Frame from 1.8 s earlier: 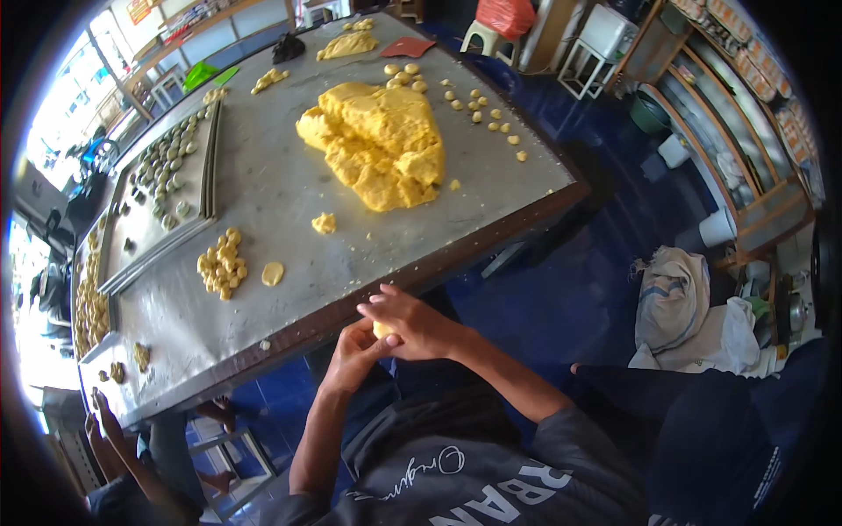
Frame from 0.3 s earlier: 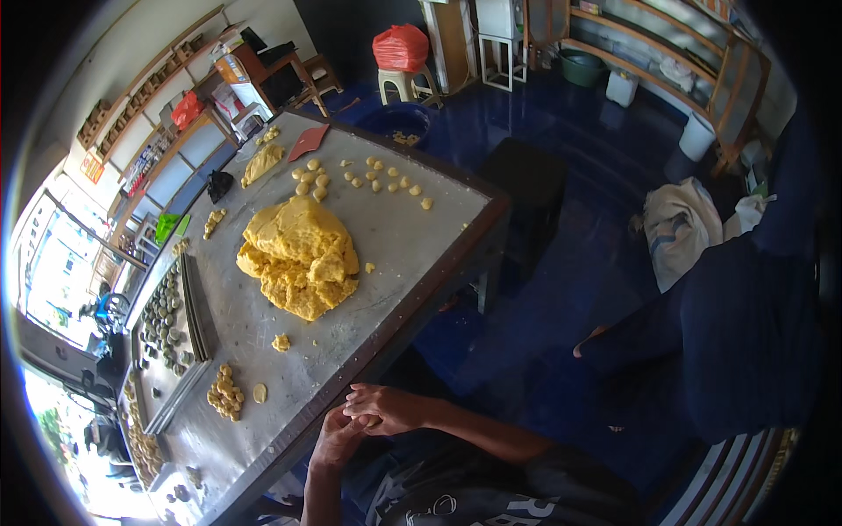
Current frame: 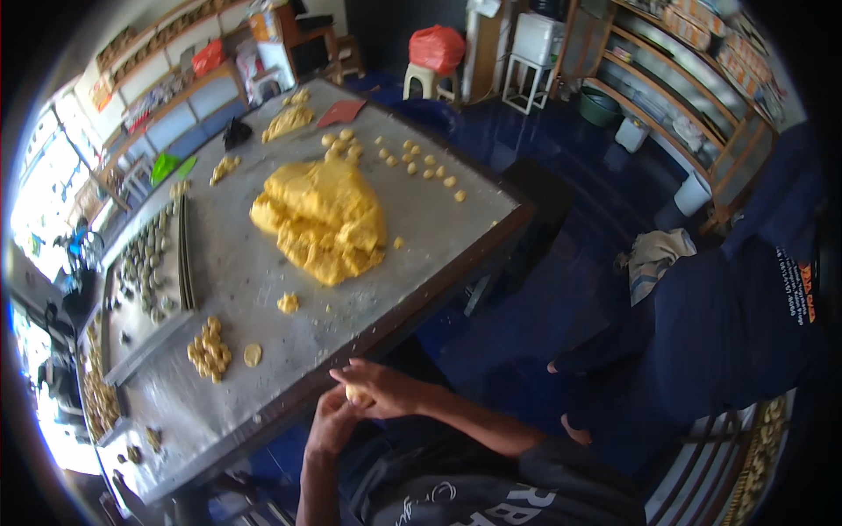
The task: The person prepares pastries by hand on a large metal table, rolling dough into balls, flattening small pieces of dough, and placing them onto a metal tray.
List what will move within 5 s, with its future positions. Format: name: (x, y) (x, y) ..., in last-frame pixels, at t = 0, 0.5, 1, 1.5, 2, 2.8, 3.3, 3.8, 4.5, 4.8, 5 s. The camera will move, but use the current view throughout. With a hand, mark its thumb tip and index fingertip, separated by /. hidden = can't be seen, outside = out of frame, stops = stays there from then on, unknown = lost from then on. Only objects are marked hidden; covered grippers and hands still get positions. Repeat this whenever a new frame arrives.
smooth yellow dough ball: (354, 392) (338, 389) (352, 391) (341, 405) (329, 409) (324, 401) (332, 394) (337, 396) (332, 390) (340, 389) (342, 391)
left hand: (358, 398)/(366, 386) (328, 396)/(345, 381) (337, 394)/(356, 378) (288, 380)/(339, 351) (287, 377)/(332, 345) (261, 396)/(301, 346) (326, 393)/(342, 381) (345, 403)/(349, 385) (311, 392)/(327, 372) (325, 395)/(344, 377) (340, 399)/(354, 385)
right hand: (356, 412)/(336, 374) (339, 411)/(314, 364) (351, 412)/(327, 363) (340, 433)/(318, 370) (327, 442)/(311, 384) (320, 420)/(311, 368) (340, 412)/(311, 378) (347, 413)/(314, 384) (347, 407)/(327, 368) (346, 405)/(326, 366) (349, 405)/(322, 372)

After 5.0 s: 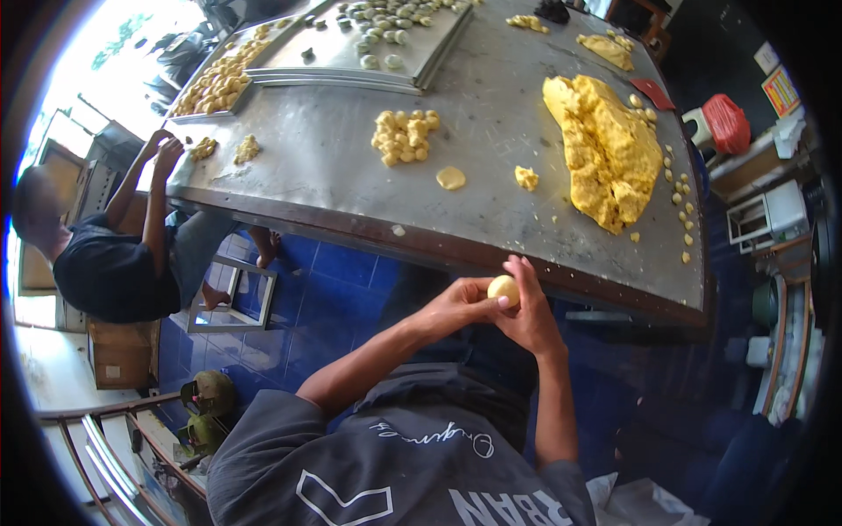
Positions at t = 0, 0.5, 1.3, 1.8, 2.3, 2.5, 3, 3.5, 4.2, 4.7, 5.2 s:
smooth yellow dough ball: (504, 291) (494, 294) (439, 231) (424, 205) (389, 199) (372, 198) (309, 126) (341, 165) (326, 136) (350, 175) (333, 157)
left hand: (508, 300)/(520, 297) (501, 301)/(511, 292) (439, 238)/(449, 214) (404, 193)/(432, 188) (378, 177)/(407, 180) (367, 182)/(387, 184) (322, 130)/(323, 114) (329, 171)/(327, 121) (325, 132)/(338, 120) (343, 179)/(347, 145) (339, 163)/(342, 149)
right hand: (490, 304)/(506, 260) (484, 311)/(492, 263) (495, 293)/(522, 249) (503, 275)/(536, 234) (508, 264)/(540, 228) stops

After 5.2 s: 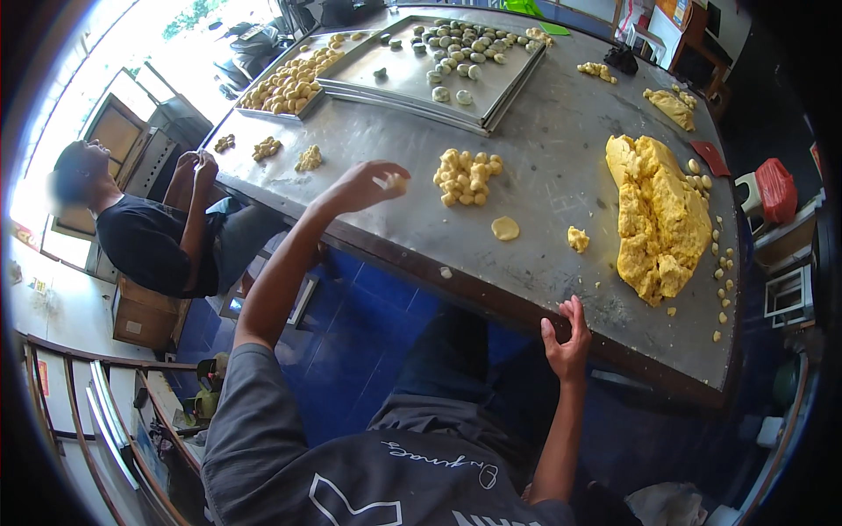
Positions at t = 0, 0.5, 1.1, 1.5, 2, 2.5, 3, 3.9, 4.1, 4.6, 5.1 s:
smooth yellow dough ball: (396, 184) (398, 200) (388, 200) (390, 200) (364, 187) (355, 184) (348, 175) (348, 173) (352, 175) (347, 147) (316, 116)
left hand: (401, 192)/(406, 178) (404, 212)/(413, 186) (395, 208)/(395, 193) (393, 199)/(402, 196) (371, 186)/(378, 183) (359, 175)/(368, 180) (351, 159)/(364, 168) (352, 171)/(361, 166) (354, 164)/(365, 165) (347, 135)/(356, 139) (323, 112)/(322, 110)

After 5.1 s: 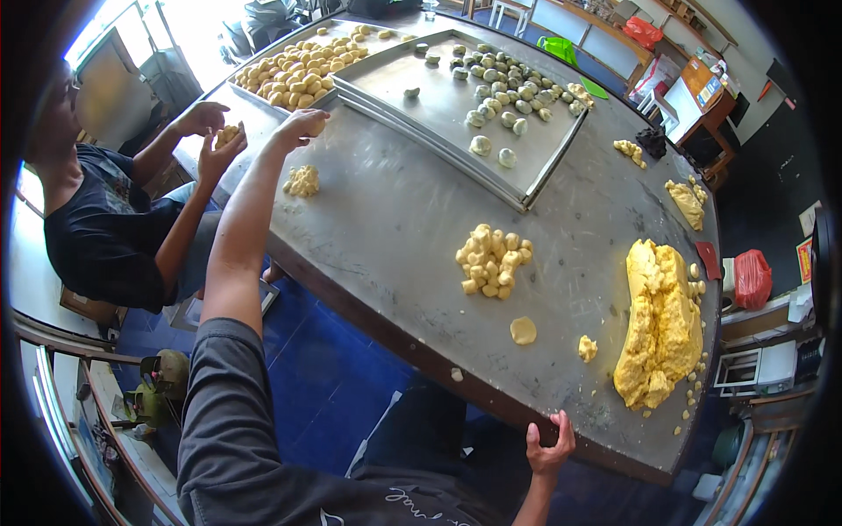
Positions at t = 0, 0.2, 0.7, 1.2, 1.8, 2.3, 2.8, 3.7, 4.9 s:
smooth yellow dough ball: (317, 125) (319, 126) (326, 119) (333, 121) (390, 117) hidden hidden hidden hidden
left hand: (326, 121)/(324, 117) (327, 122)/(322, 113) (319, 135)/(329, 114) (321, 121)/(323, 110) (418, 292)/(401, 242) (418, 292)/(408, 243) (419, 295)/(417, 243) (429, 293)/(429, 242) (411, 303)/(408, 263)
right hand: (531, 426)/(559, 411) (530, 430)/(560, 415) (534, 422)/(552, 421) (530, 425)/(548, 420) (529, 429)/(546, 423) (532, 432)/(552, 424) (537, 421)/(553, 415) (507, 489)/(502, 490) (507, 442)/(507, 444)

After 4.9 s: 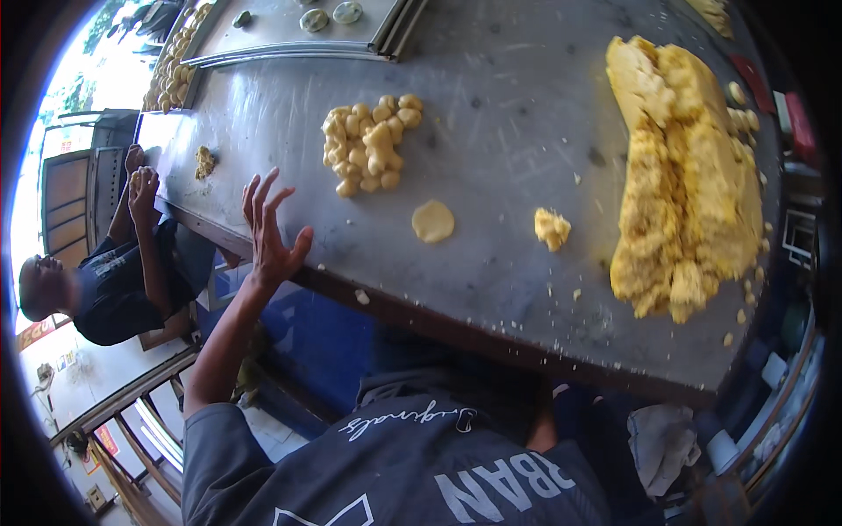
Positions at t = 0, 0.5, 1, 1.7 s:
left hand: (311, 226)/(290, 189) (336, 237)/(323, 222) (428, 225)/(423, 193) (429, 211)/(431, 173)
right hand: (541, 321)/(543, 322) (564, 341)/(564, 336) (526, 382)/(534, 363) (521, 374)/(519, 353)

